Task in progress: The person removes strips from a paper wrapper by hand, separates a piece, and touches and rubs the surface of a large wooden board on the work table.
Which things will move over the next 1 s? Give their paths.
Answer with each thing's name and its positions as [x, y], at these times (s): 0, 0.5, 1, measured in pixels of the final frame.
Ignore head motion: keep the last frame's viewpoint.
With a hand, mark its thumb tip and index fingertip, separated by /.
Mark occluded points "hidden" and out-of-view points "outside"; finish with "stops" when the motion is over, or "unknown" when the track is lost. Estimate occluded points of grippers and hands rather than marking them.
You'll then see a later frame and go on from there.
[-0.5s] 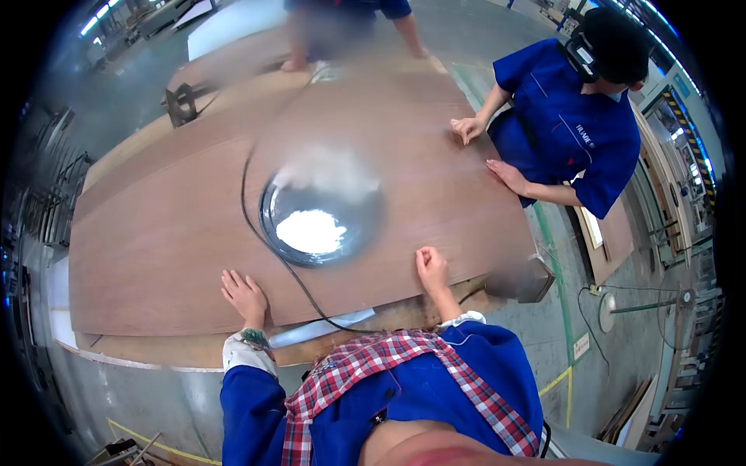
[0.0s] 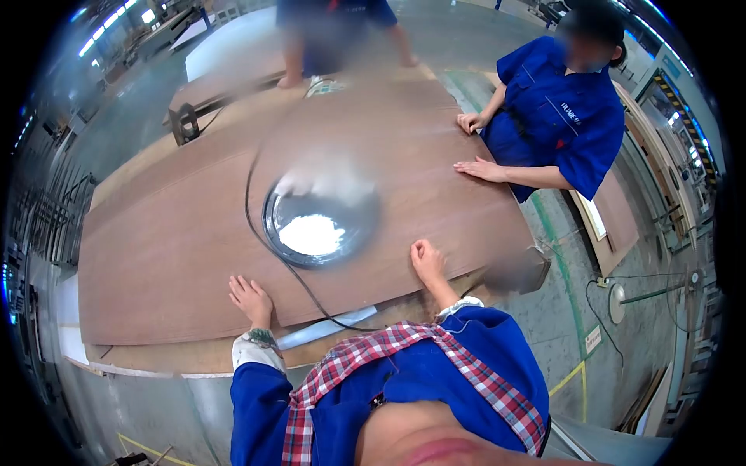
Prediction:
right hand: [414, 245]/[417, 246] [426, 228]/[427, 226] [414, 256]/[414, 252]

